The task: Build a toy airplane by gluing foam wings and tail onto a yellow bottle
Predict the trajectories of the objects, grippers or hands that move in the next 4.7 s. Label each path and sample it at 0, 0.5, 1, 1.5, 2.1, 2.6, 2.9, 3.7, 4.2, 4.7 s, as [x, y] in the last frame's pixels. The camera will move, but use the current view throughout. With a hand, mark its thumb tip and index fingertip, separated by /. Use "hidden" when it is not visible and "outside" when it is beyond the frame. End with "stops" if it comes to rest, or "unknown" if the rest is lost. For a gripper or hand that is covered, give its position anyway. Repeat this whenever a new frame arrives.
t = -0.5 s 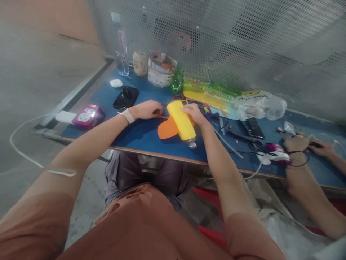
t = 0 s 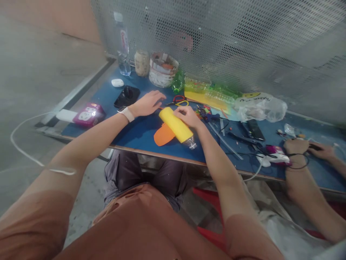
yellow bottle airplane with orange wings: [176, 126] [174, 123] [172, 119] [172, 118] [171, 112] stops
blue and green hot glue gun: [205, 112] [205, 112] [205, 112] [208, 113] [218, 86] [198, 106] [191, 117] [189, 119] stops
left hand: [159, 104]/[164, 102] [165, 124]/[169, 112] [163, 121]/[166, 108] [163, 121]/[169, 105] [163, 116]/[163, 104] [165, 117]/[168, 105] stops
right hand: [170, 113]/[175, 117] [187, 108]/[188, 108] [213, 119]/[208, 114] [211, 121]/[205, 114] [205, 94]/[208, 91] [199, 116]/[195, 123] [189, 121]/[193, 129] [186, 122]/[194, 129] stops

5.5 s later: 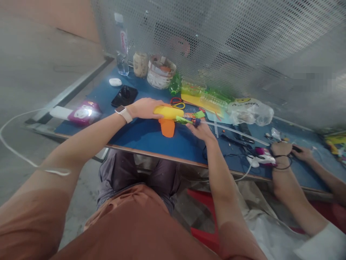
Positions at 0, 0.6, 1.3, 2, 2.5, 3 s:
right hand: [182, 123]/[190, 128] [182, 123]/[190, 128] [183, 123]/[193, 128] [185, 122]/[195, 128] [184, 123]/[194, 128] [186, 122]/[197, 130]

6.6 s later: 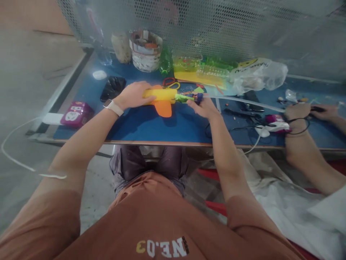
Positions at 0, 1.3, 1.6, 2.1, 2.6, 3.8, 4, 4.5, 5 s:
blue and green hot glue gun: [190, 98] [190, 97] [191, 97] [192, 97] [194, 96] [194, 96] [194, 95] [194, 96] [209, 89]
right hand: [182, 101]/[191, 102] [182, 100]/[195, 106] [183, 100]/[196, 106] [184, 99]/[197, 106] [185, 99]/[197, 105] [186, 98]/[196, 105] [187, 98]/[200, 106] [187, 98]/[199, 107] [204, 97]/[210, 99]

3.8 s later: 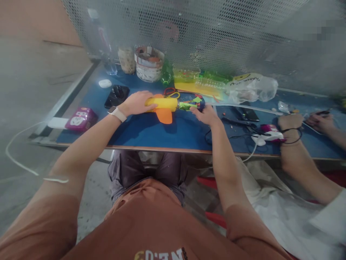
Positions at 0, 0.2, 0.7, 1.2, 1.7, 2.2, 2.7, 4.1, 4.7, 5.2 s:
blue and green hot glue gun: [193, 105] [193, 105] [193, 105] [207, 100] [199, 104] [197, 105] [203, 108] stops
small orange foam strip: hidden hidden hidden hidden hidden hidden hidden [154, 88] [164, 105] hidden
left hand: [155, 105]/[154, 101] [155, 105]/[154, 101] [155, 105]/[154, 100] [156, 105]/[154, 101] [147, 95]/[151, 95] [142, 103]/[146, 101] [144, 104]/[148, 104] [145, 91]/[147, 91] [160, 105]/[160, 107] [157, 106]/[162, 106]
right hand: [186, 107]/[195, 114] [186, 107]/[199, 115] [186, 107]/[198, 116] [203, 106]/[208, 108] [201, 113]/[199, 107] [204, 114]/[200, 108] [179, 98]/[179, 96] [163, 104]/[165, 99] [162, 109]/[166, 109] [166, 112]/[169, 113]

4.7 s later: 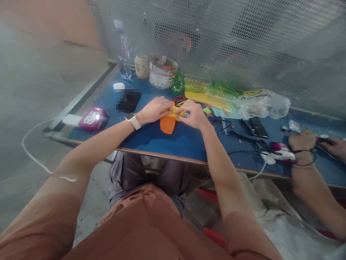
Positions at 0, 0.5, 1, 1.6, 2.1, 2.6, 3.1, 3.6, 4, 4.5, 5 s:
left hand: [170, 112]/[169, 113] [167, 112]/[172, 113] [170, 115]/[172, 113] [168, 115]/[174, 107] [167, 114]/[174, 107] [167, 115]/[174, 106] [168, 114]/[172, 104] stops
right hand: [172, 116]/[175, 116] [175, 120]/[178, 121] [174, 118]/[176, 122] [173, 120]/[176, 116] [177, 120]/[178, 108] [177, 120]/[178, 108] [176, 121]/[177, 108] [172, 123]/[175, 107] stops

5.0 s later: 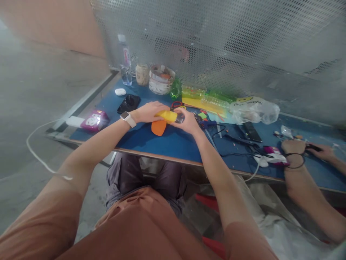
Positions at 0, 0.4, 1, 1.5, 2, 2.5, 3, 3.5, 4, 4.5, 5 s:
yellow bottle airplane with orange wings: [165, 116] [163, 115] [159, 100] stops
stack of yellow and red foam sheets: [202, 105] [202, 105] [202, 105] [202, 105] [202, 105] [214, 106] [199, 101] [197, 99] [197, 100] stops
left hand: [162, 119]/[169, 112] [163, 112]/[167, 108] [157, 100]/[159, 102] [167, 120]/[168, 123] [165, 119]/[165, 121] stops
right hand: [167, 125]/[171, 113] [168, 124]/[174, 110] [166, 109]/[172, 98] [165, 108]/[168, 97] [189, 97]/[190, 100] [190, 97]/[193, 106] [198, 105]/[194, 103] [195, 103]/[194, 100] [198, 97]/[195, 100] [196, 110]/[194, 105] [196, 110]/[196, 104]

